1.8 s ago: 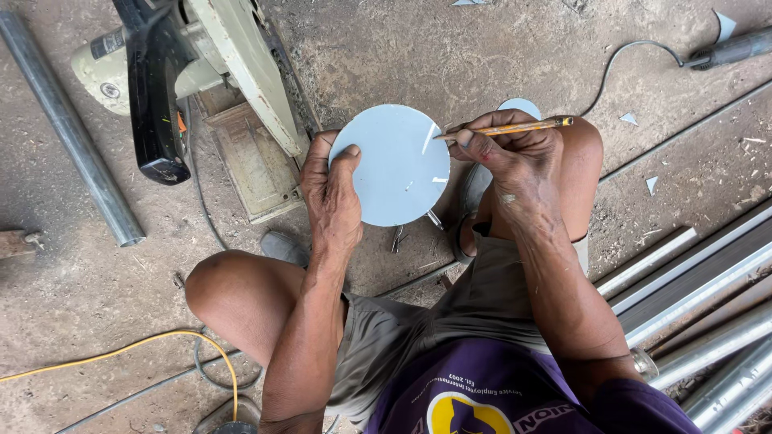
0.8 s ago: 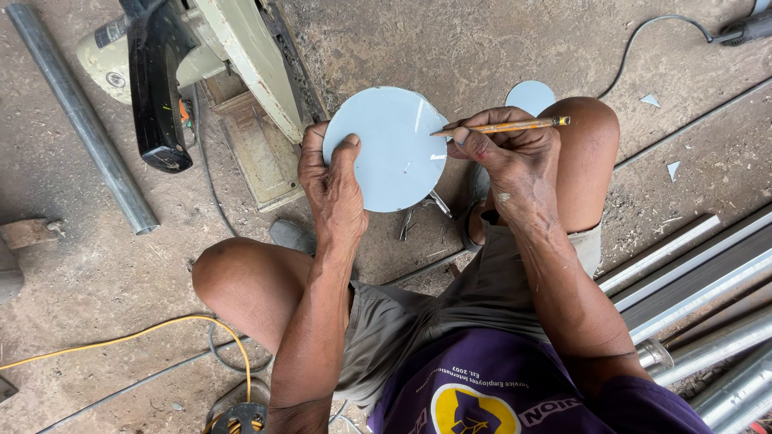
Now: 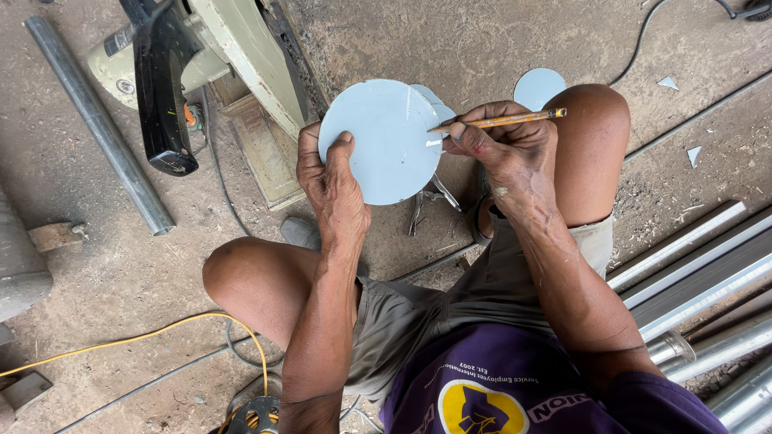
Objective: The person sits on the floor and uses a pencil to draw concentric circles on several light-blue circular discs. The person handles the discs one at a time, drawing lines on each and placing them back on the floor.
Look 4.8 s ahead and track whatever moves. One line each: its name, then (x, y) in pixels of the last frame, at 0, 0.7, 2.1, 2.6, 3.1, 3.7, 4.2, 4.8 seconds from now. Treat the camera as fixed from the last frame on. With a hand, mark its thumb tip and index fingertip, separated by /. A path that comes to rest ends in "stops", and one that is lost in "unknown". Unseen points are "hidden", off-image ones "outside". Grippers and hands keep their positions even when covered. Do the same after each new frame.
yellow pencil: (497, 122) (487, 131) (484, 121) (496, 122) (490, 128) (484, 136) (483, 131) (489, 122)
light-blue disc: (380, 142) (372, 136) (373, 128) (382, 141) (379, 138) (375, 133) (375, 133) (382, 141)
left hand: (343, 139)/(343, 132) (335, 140)/(333, 133) (337, 139)/(334, 130) (363, 141)/(347, 129) (360, 141)/(342, 127) (355, 138)/(340, 129) (357, 139)/(339, 133) (368, 144)/(346, 126)

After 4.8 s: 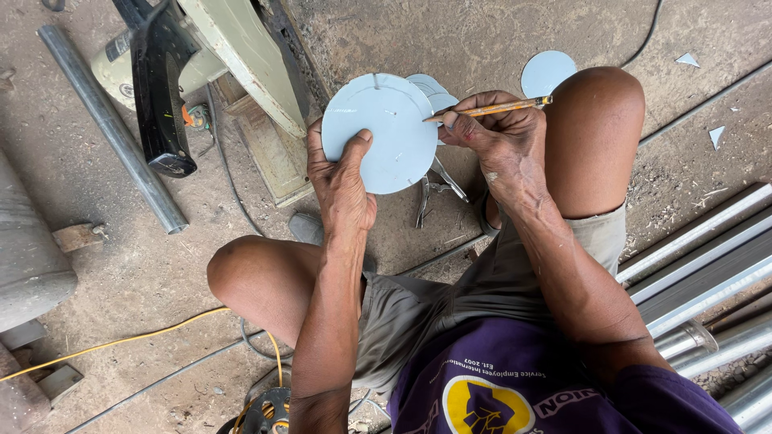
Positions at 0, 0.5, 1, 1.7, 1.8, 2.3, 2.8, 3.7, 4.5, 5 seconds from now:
yellow pencil: (489, 110) (484, 113) (488, 113) (481, 120) (482, 126) (481, 119) (478, 119) (489, 107) (485, 118) (484, 124)
left hand: (366, 138)/(343, 120) (362, 135)/(337, 121) (367, 139)/(349, 122) (363, 135)/(338, 119) (362, 136)/(338, 120) (361, 135)/(339, 121) (357, 134)/(338, 126) (374, 142)/(359, 122) (372, 143)/(356, 126) (370, 143)/(351, 124)

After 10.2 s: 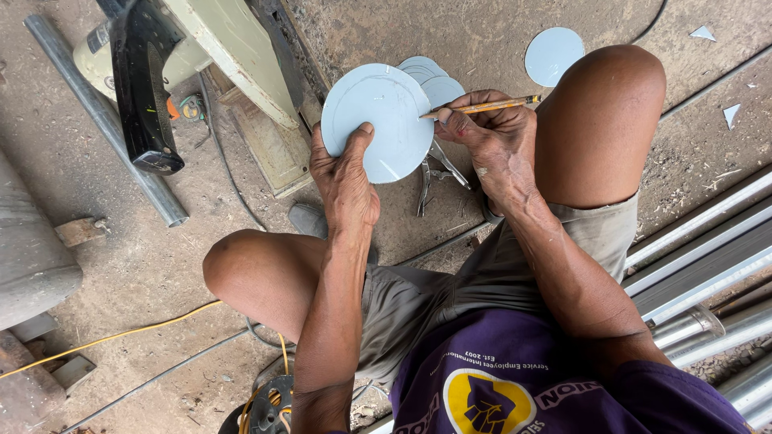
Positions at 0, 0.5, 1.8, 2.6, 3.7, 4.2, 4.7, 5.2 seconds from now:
yellow pencil: (480, 107) (478, 110) (481, 117) (484, 112) (486, 117) (479, 117) (476, 121) (475, 125)
left hand: (368, 131)/(350, 114) (365, 130)/(345, 114) (366, 135)/(349, 119) (367, 136)/(352, 130) (369, 138)/(351, 127) stops
right hand: (445, 115)/(449, 109) (443, 119)/(447, 116) (447, 123)/(449, 120) (448, 119)/(452, 114) (450, 124)/(451, 120) (445, 125)/(446, 121) (442, 128)/(444, 125) (441, 130)/(442, 127)

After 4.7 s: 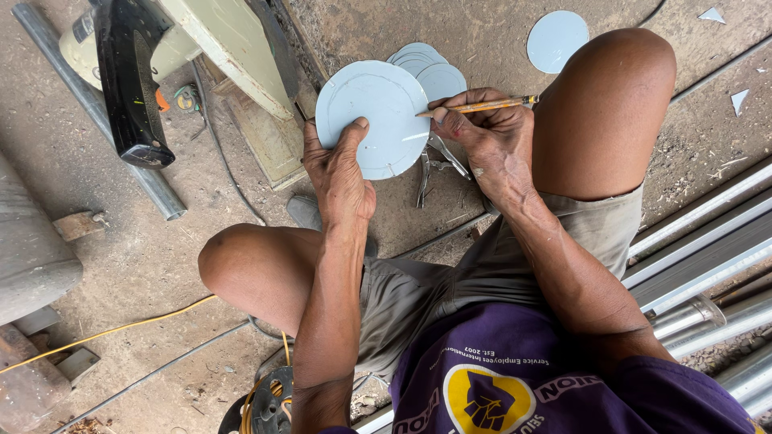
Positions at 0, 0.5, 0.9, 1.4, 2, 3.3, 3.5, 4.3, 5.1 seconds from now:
yellow pencil: (478, 106) (476, 111) (478, 108) (480, 103) (477, 110) hidden hidden hidden outside
light-blue disc: (373, 119) (370, 118) (372, 117) (374, 114) (369, 113) (395, 128) (402, 153) (434, 62) (434, 62)
light-blue disc: (557, 41) (557, 41) (557, 41) (557, 41) (557, 41) (557, 41) (557, 41) (557, 41) (554, 70)
left hand: (363, 125)/(345, 112) (361, 125)/(342, 113) (361, 123)/(342, 112) (365, 123)/(346, 110) (362, 124)/(339, 110) (381, 136)/(352, 126) (391, 151)/(367, 138) (516, 101)/(519, 60) (520, 112)/(551, 56)
right hand: (443, 114)/(444, 111) (441, 117)/(442, 113) (441, 118)/(443, 113) (444, 112)/(445, 107) (441, 118)/(442, 113) (592, 7)/(595, 8) unknown

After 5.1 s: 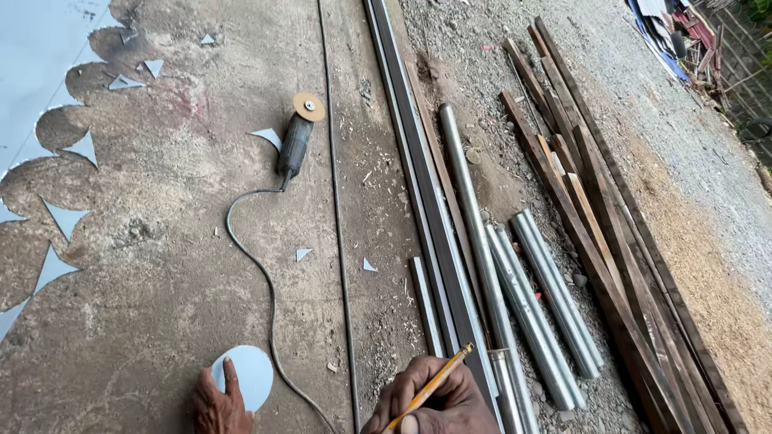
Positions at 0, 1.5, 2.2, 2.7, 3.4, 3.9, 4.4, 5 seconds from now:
yellow pencil: (427, 391) outside outside outside outside outside outside outside
light-blue disc: (242, 379) hidden hidden hidden outside outside outside outside
right hand: (404, 409)/(408, 403) outside outside outside outside outside outside outside

